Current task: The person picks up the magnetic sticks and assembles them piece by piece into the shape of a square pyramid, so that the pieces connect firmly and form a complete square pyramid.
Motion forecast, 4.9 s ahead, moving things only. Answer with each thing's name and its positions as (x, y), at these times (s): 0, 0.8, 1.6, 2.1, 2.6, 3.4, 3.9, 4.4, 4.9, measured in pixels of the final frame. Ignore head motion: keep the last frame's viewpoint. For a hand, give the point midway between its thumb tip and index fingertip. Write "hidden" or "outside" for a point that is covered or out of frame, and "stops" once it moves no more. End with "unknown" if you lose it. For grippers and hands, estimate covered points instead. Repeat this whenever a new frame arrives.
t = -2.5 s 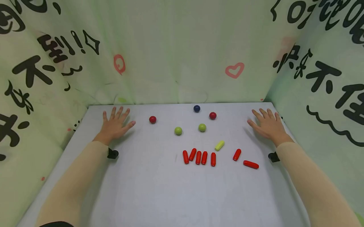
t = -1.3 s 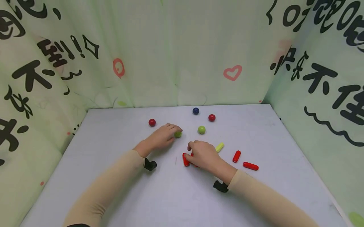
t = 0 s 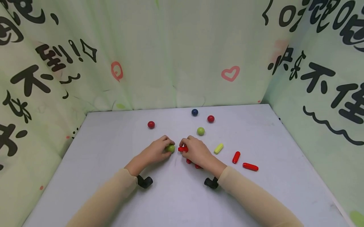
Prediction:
green ball: (171, 148) (175, 148) (174, 146) (174, 145) (174, 146) (168, 141) (169, 137) (170, 133) (175, 135)
green ball: (201, 131) (201, 131) (201, 133) (198, 141) (195, 143) (186, 145) (186, 146) (181, 148) (178, 152)
red magnetic stick: (183, 149) (184, 148) (184, 146) (183, 145) (183, 145) (176, 142) stops
red magnetic stick: (189, 161) (189, 161) (189, 161) (189, 161) (189, 161) (189, 161) (191, 159) (188, 156) (190, 151)
left hand: (178, 149) (182, 147) (181, 146) (181, 146) (181, 146) (177, 140) (186, 144) (185, 146) (184, 152)
right hand: (186, 149) (189, 145) (205, 133) (202, 139) (198, 141) (195, 148) (194, 156) (193, 155) (195, 152)

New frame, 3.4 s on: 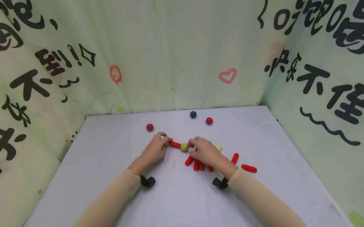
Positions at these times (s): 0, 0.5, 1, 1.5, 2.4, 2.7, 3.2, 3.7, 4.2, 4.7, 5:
green ball: (167, 143) (168, 139) (168, 135) (173, 137) (174, 137) (174, 137) (174, 137) (173, 137) (171, 136) (172, 133) (174, 132)
green ball: (184, 148) (184, 148) (179, 150) (177, 155) (176, 155) (176, 155) (176, 154) (176, 154) (174, 153) (169, 149) (167, 145)
red ball: (209, 121) (209, 121) (209, 121) (209, 121) (209, 121) (209, 121) (211, 125) (202, 139) (194, 148) (189, 152) (181, 155)
red magnetic stick: (175, 144) (178, 146) (175, 145) (175, 146) (175, 145) (175, 145) (175, 144) (175, 144) (173, 144) (171, 139) (170, 137)
red magnetic stick: (189, 161) (190, 161) (186, 158) (188, 153) (186, 154) (186, 154) (186, 154) (186, 153) (184, 152) (178, 151) (173, 151)
left hand: (175, 142) (185, 146) (184, 149) (183, 154) (182, 154) (181, 155) (181, 155) (181, 154) (180, 152) (175, 148) (174, 145)
right hand: (194, 150) (193, 158) (192, 158) (193, 154) (195, 144) (207, 130) (215, 123) (204, 139) (195, 148) (196, 148) (197, 159)

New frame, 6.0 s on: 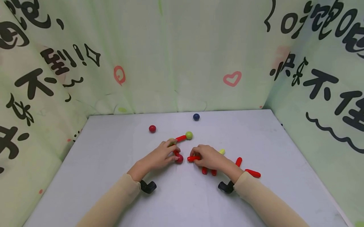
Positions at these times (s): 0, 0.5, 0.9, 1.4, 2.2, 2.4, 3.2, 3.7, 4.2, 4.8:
green ball: (189, 136) (189, 137) (189, 137) (189, 137) (189, 137) (189, 137) (186, 136) (179, 138) (177, 138) (167, 145)
green ball: (172, 141) (172, 142) (171, 142) (171, 142) (172, 142) (171, 142) (169, 142) hidden hidden (165, 164)
red ball: (179, 160) (179, 160) (178, 161) (178, 162) (178, 162) (178, 161) (177, 161) (179, 165) (179, 164) (188, 166)
blue ball: (196, 117) (196, 117) (196, 117) (196, 117) (204, 139) (202, 149) (196, 151) (194, 151) (193, 150) (188, 146)
yellow-green magnetic stick: (222, 152) (222, 152) (222, 152) (222, 152) (222, 152) (222, 152) hidden hidden (215, 157) (204, 145)
red magnetic stick: (181, 139) (181, 139) (181, 140) (180, 140) (181, 140) (181, 140) (178, 139) (174, 142) (171, 144) (166, 154)
red magnetic stick: (176, 153) (176, 153) (176, 154) (175, 154) (175, 154) (176, 154) (174, 154) (174, 159) (172, 158) (176, 165)
red magnetic stick: (193, 158) (189, 158) (189, 159) (189, 160) (188, 159) (189, 159) (186, 156) stops
left hand: (184, 154) (184, 156) (183, 156) (183, 156) (183, 158) (183, 157) (183, 157) (182, 152) (176, 146) (172, 146)
right hand: (198, 159) (194, 155) (203, 137) (203, 122) (205, 142) (202, 152) (195, 155) (211, 146) (221, 150) (209, 145)

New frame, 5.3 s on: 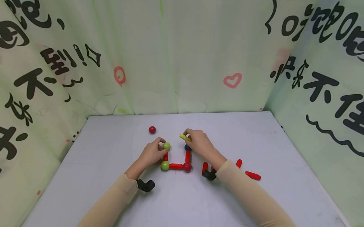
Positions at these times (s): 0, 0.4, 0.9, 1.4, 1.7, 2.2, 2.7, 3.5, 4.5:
green ball: (167, 146) (167, 147) (167, 146) (167, 145) (167, 145) (167, 145) (165, 148) (165, 149) (180, 145)
red ball: (187, 167) (187, 167) (187, 167) (188, 163) (188, 163) (191, 161) (192, 161) (191, 161) (176, 173)
blue ball: (188, 148) hidden hidden hidden (186, 144) (186, 142) (184, 143) (183, 143) (193, 160)
yellow-green magnetic stick: (185, 137) (178, 142) (175, 146) (176, 145) (177, 145) (177, 144) (174, 146) (174, 146) (187, 152)
red magnetic stick: (166, 156) (166, 157) (166, 156) (167, 155) (167, 155) (169, 154) (168, 158) (168, 158) (175, 149)
red magnetic stick: (188, 157) (188, 157) (188, 157) (187, 155) (187, 153) (188, 151) (187, 152) (186, 151) (185, 166)
red magnetic stick: (205, 168) (205, 168) (205, 168) (205, 168) (205, 168) (204, 168) (195, 151) (192, 154) (178, 168)
red magnetic stick: (213, 168) (213, 168) (213, 168) (213, 168) (213, 168) (213, 168) (213, 168) (214, 173) (196, 149)
left hand: (173, 146) (173, 146) (173, 146) (173, 145) (173, 145) (173, 145) (171, 148) (173, 157) (178, 150)
right hand: (190, 139) (183, 142) (182, 145) (186, 141) (201, 147) (205, 165) (200, 151) (214, 163) (200, 150)

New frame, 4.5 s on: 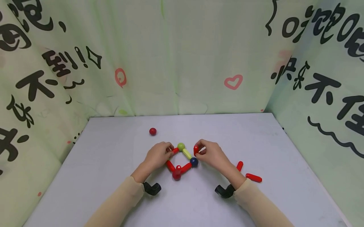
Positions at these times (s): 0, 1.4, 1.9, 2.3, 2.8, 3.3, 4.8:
green ball: (181, 147) (182, 147) (189, 145) (191, 145) (191, 146) (192, 148) (196, 161)
green ball: hidden (165, 156) (169, 150) (171, 148) (172, 147) (172, 145) (188, 144)
red ball: (176, 175) (175, 173) (174, 169) (173, 167) (172, 166) (170, 163) (169, 149)
blue ball: (194, 162) (194, 164) (195, 165) (195, 165) (195, 166) (191, 167) (176, 168)
yellow-green magnetic stick: (187, 154) (187, 154) (191, 153) (192, 153) (192, 153) (192, 153) (186, 164)
red magnetic stick: (175, 151) (174, 151) (179, 148) (181, 147) (182, 147) (182, 146) (191, 151)
red magnetic stick: (170, 166) hidden hidden (172, 153) (173, 153) (172, 152) (179, 147)
red magnetic stick: (186, 168) (185, 168) (184, 167) (184, 166) (183, 166) (181, 165) (172, 157)
red magnetic stick: (178, 170) (177, 169) (173, 163) (172, 160) (172, 160) (170, 157) (170, 144)
red magnetic stick: (196, 151) (194, 157) (196, 158) (196, 158) (195, 159) (192, 160) (176, 162)
red magnetic stick: (239, 166) (237, 167) (221, 155) (207, 144) (193, 140) (193, 141) (197, 155)
left hand: (178, 151) (183, 172) (182, 167) (180, 164) (181, 163) (178, 159) (175, 148)
right hand: (201, 152) (241, 162) (224, 156) (211, 143) (197, 139) (209, 147) unknown

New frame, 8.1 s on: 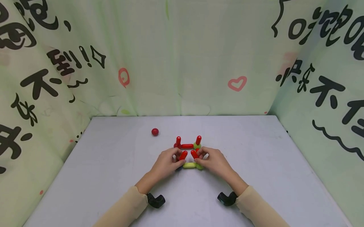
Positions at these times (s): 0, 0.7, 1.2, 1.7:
red magnetic stick: (178, 141) (178, 141) (178, 141) (183, 146)
left hand: (189, 158) (182, 141) (185, 141) (188, 146)
right hand: (201, 158) (205, 141) (201, 141) (199, 147)

